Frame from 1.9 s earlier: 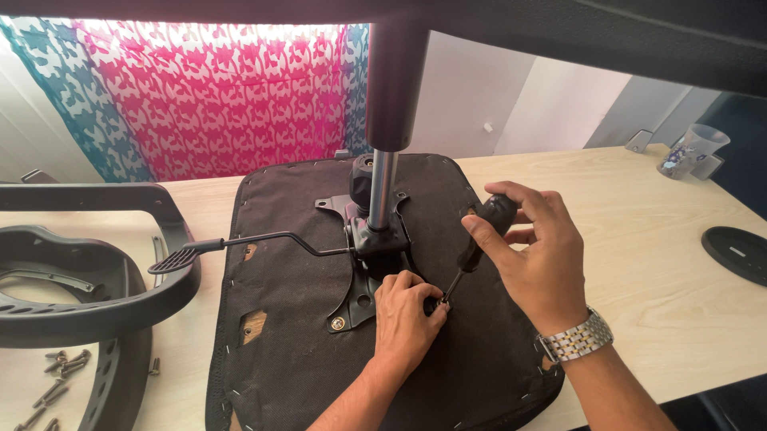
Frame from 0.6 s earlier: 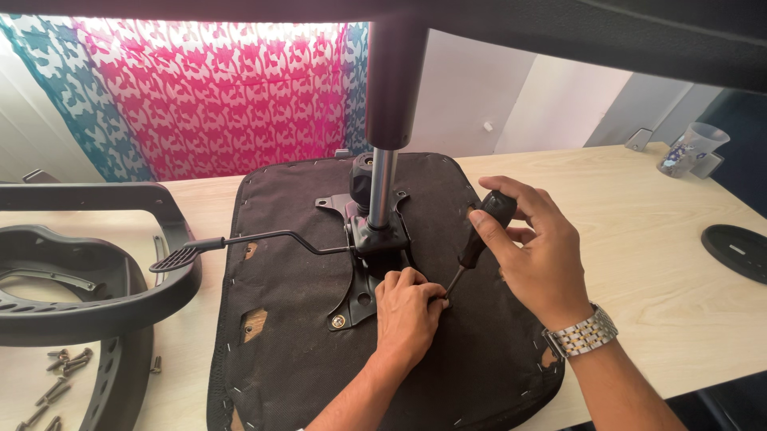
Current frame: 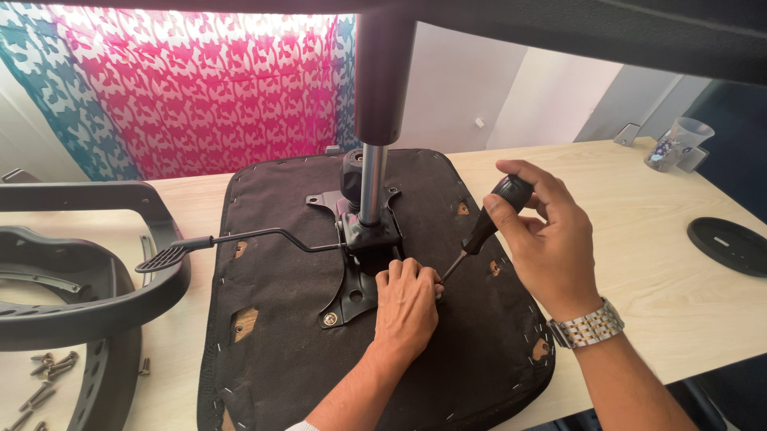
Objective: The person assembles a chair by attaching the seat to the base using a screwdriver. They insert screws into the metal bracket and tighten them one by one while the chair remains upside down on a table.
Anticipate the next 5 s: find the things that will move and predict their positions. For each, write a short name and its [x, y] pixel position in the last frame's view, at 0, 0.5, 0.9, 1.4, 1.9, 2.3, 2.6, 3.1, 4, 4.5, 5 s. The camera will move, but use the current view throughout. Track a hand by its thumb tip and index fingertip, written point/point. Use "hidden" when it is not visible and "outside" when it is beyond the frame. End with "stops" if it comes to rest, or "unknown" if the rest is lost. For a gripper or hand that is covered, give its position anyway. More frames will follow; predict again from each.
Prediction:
black-handled screwdriver: [482, 231] [482, 239] [465, 239] [464, 239] [467, 240] [460, 239] [459, 240] [469, 246] stops
left hand: [438, 284]/[433, 283] [440, 293]/[436, 291] [434, 295]/[431, 290] stops
right hand: [487, 200]/[499, 167] [487, 211]/[495, 179] [472, 221]/[476, 172] [462, 216]/[475, 167] [461, 216]/[473, 174] [456, 209]/[467, 173] [450, 207]/[455, 180] [456, 215]/[463, 179] [452, 217]/[473, 175] stops

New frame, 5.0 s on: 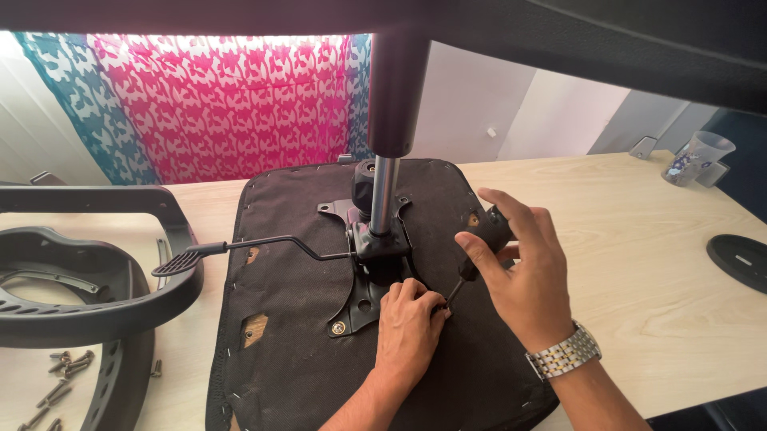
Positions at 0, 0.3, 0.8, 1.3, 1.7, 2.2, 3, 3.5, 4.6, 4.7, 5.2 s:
black-handled screwdriver: [473, 261] [473, 261] [476, 255] [480, 263] [475, 262] [474, 256] [478, 257] [482, 257] [534, 260] [549, 265] [475, 290]
right hand: [461, 236]/[482, 186] [463, 233]/[479, 195] [485, 236]/[498, 187] [477, 238]/[507, 200] [469, 244]/[479, 195] [471, 230]/[477, 185] [486, 239]/[494, 190] [490, 234]/[499, 186] [565, 247]/[590, 206] [580, 252]/[610, 220] [484, 319]/[499, 310]

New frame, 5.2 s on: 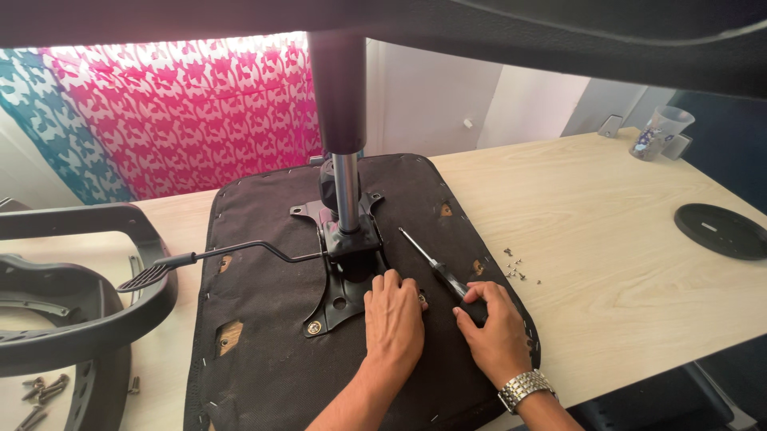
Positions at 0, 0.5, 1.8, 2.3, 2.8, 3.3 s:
metal screw: [423, 300] [423, 301] [399, 299] [331, 313] hidden hidden
left hand: [420, 301]/[413, 294] [418, 296]/[410, 298] [400, 300]/[400, 297] [331, 317]/[331, 313] [50, 411]/[43, 411] [69, 415]/[71, 400]
right hand: [456, 306]/[470, 296] [429, 308]/[432, 286] [407, 297]/[403, 294] [348, 318]/[346, 313] [345, 320]/[346, 317] [366, 318]/[367, 311]

